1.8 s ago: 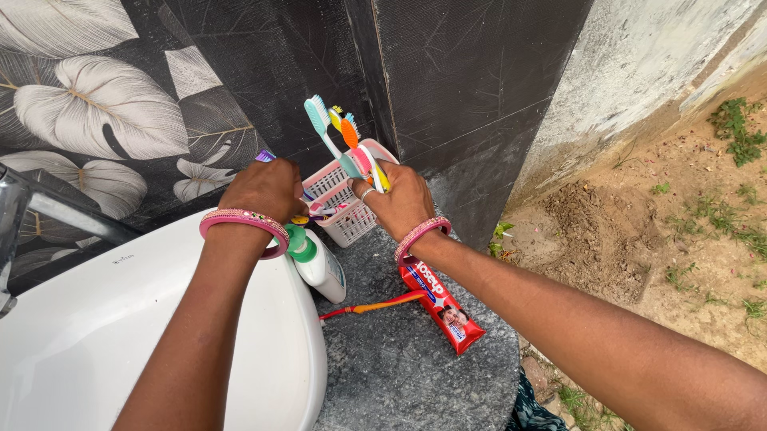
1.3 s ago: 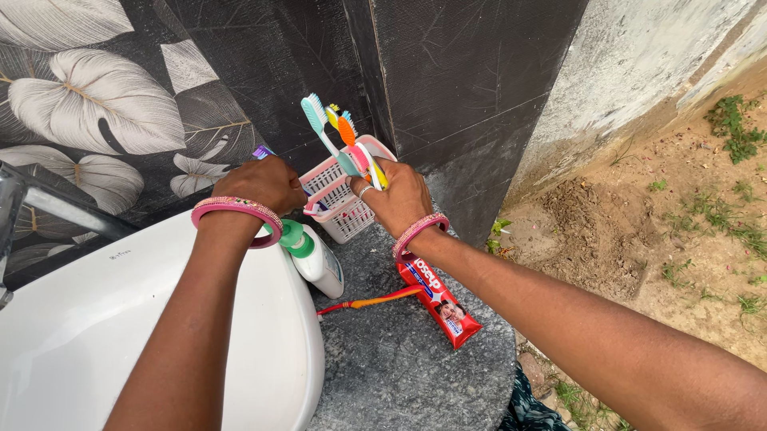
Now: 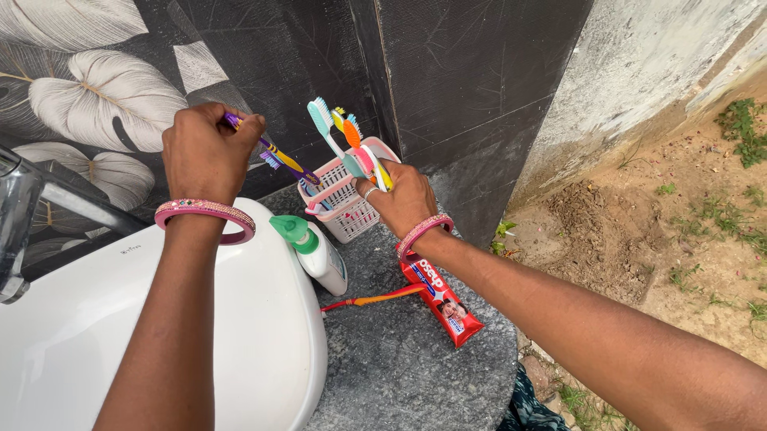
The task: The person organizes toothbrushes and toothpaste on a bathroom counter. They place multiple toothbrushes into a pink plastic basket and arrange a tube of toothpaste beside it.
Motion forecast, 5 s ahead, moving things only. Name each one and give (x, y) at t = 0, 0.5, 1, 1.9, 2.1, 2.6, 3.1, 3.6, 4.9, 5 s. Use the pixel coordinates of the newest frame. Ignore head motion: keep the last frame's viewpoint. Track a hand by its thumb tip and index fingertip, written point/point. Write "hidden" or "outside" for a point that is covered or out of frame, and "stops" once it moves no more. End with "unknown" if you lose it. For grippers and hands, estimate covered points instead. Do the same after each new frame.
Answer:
purple and yellow toothbrush: (273, 151) (307, 179) (304, 178) (308, 191) stops
teal and white toothbrush: (342, 153) (340, 153) (335, 155) (331, 159) (327, 160) (313, 173) (271, 135) (302, 174) (312, 185) (312, 185)
orange and blue toothbrush: (364, 162) (362, 163) (359, 165) (354, 166) (353, 166) (368, 158) (374, 154) (367, 156) (325, 169) (318, 172)
left hand: (260, 123)/(244, 137) (299, 159)/(285, 159) (287, 170)/(284, 150) (319, 153)/(325, 124) (331, 158)/(326, 149) (316, 171)/(318, 166) (265, 128)/(265, 128) (291, 161)/(274, 149) (318, 155)/(313, 152) (300, 149)/(297, 148)

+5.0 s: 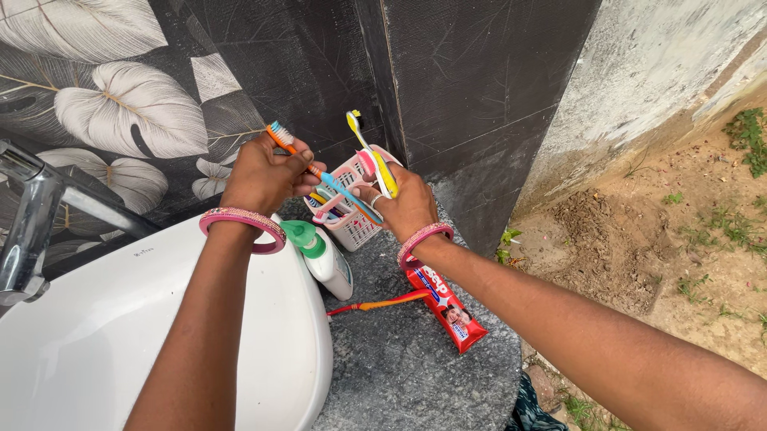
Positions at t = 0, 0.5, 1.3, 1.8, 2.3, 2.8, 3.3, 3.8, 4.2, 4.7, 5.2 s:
orange and blue toothbrush: (325, 177) (355, 225) (321, 175) (290, 155) (283, 169) (278, 164) (298, 190) (292, 146) (313, 189) (320, 193) (320, 193)
pink and white toothbrush: (376, 177) (354, 182) (329, 167) (297, 148) (317, 185) stops
yellow and white toothbrush: (381, 168) (360, 174) (365, 163) (375, 165) (370, 168) (365, 170) (362, 173) (368, 172) (369, 171) (363, 175) (354, 180)
left hand: (308, 155)/(304, 154) (346, 191)/(334, 170) (303, 136)/(305, 135) (265, 121)/(266, 99) (250, 124)/(237, 96) (240, 112)/(246, 96) (281, 143)/(291, 148) (258, 100)/(268, 97) (290, 147)/(287, 134) (313, 165)/(326, 144) (324, 141)/(323, 129)
right hand: (353, 190)/(367, 182) (353, 189)/(353, 182) (354, 181)/(347, 170) (364, 182)/(362, 175) (361, 186)/(359, 179) (357, 188)/(354, 179) (354, 192)/(351, 184) (358, 187)/(357, 188) (359, 186)/(357, 186) (355, 190)/(352, 186) (347, 196)/(347, 193)

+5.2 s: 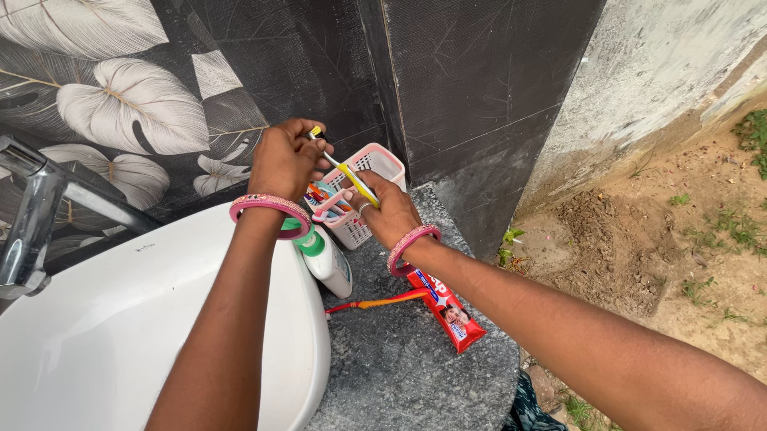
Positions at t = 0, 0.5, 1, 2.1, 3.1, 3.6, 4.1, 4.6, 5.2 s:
yellow and white toothbrush: (352, 178) (331, 166) (299, 145) (331, 187) (333, 202) stops
small pink child's toothbrush: (331, 215) (331, 215) (331, 215) hidden (338, 200) (337, 193) (335, 183) (372, 182) (402, 225)
left hand: (322, 139)/(322, 127) (294, 132)/(286, 126) (263, 114)/(253, 107) (319, 210)/(308, 202) (312, 189)/(318, 184) (307, 171)/(312, 163) (316, 149)/(314, 151) (353, 209)/(344, 212) (390, 275)/(384, 255)
right hand: (345, 195)/(346, 191) (364, 201)/(367, 190) (365, 202)/(367, 177) (355, 218)/(344, 200) (366, 219)/(353, 196) (362, 223)/(353, 195) (348, 208)/(344, 179) (372, 194)/(374, 174) (395, 236)/(406, 215)

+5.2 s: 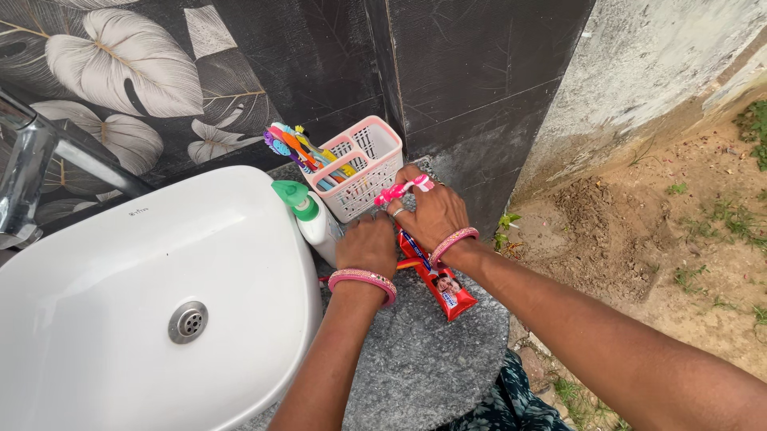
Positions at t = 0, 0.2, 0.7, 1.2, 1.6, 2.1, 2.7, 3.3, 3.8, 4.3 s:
small pink child's toothbrush: (399, 190) (398, 198) (412, 183) (408, 182) (393, 174) (404, 125) (366, 125) (334, 140) (319, 164) (312, 174)
red and orange toothbrush: (399, 265) (371, 271) (382, 218) (365, 192) (397, 143) (329, 136) (324, 179) (307, 167) stops
left hand: (385, 242)/(380, 223) (388, 269)/(384, 254) (376, 241)/(375, 218) (360, 171)/(365, 168) (360, 166)/(358, 151) (292, 130)/(297, 137) (302, 170)/(318, 160) (277, 149)/(280, 127) (274, 147)/(277, 121) (279, 146)/(284, 123)
right hand: (392, 202)/(403, 181) (392, 210)/(402, 191) (401, 190)/(413, 173) (405, 193)/(400, 184) (376, 177)/(375, 176) (388, 124)/(393, 144) (353, 118)/(343, 122) (328, 149)/(319, 139) (346, 177)/(324, 157) (356, 186)/(330, 172)

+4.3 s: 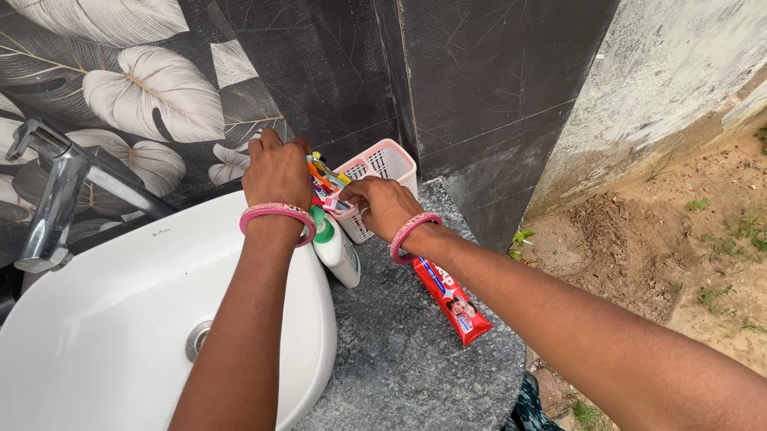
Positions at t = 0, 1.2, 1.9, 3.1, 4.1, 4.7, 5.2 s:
left hand: (297, 173)/(303, 151) (278, 123)/(280, 123) (301, 174)/(301, 168) (305, 181)/(309, 158) (292, 135)/(294, 129) (356, 182)/(364, 177) (420, 249)/(398, 230)
right hand: (371, 211)/(345, 196) (369, 203)/(355, 185) (371, 208)/(351, 195) (370, 209)/(353, 190) (385, 201)/(366, 167) (401, 205)/(385, 191) (430, 272)/(431, 238)

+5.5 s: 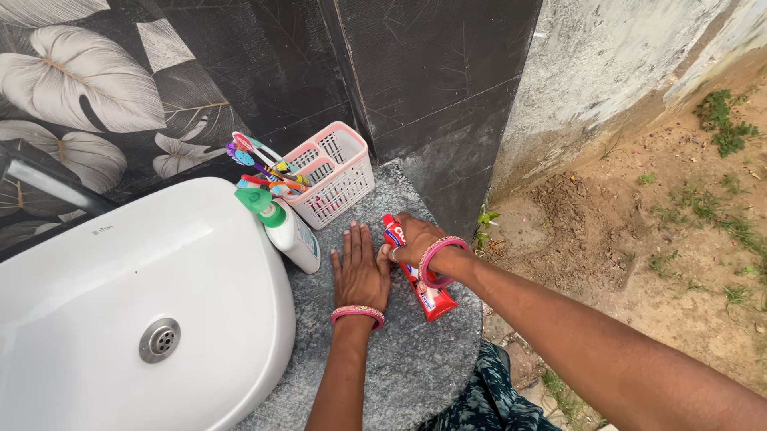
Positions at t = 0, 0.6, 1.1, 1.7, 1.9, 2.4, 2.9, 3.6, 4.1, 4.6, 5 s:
red toothpaste tube: (418, 268) (451, 214) (439, 192) (370, 157) (354, 145) (324, 101) (328, 104) (343, 145) (358, 147) stops
left hand: (387, 246)/(363, 225) (450, 246)/(433, 218) (430, 218)/(420, 186) (369, 156)/(366, 130) (367, 136)/(355, 118) (330, 84)/(315, 38) (324, 81)/(317, 32) (336, 131)/(342, 112) (337, 141)/(340, 118) (332, 167)/(327, 150) (346, 203)/(339, 183)
right hand: (391, 256)/(401, 224) (438, 203)/(440, 160) (430, 191)/(426, 155) (370, 161)/(358, 95) (370, 162)/(355, 85) (332, 113)/(327, 80) (334, 118)/(333, 97) (349, 144)/(346, 125) (365, 153)/(369, 106) (365, 189)/(352, 154) (367, 209)/(344, 162)

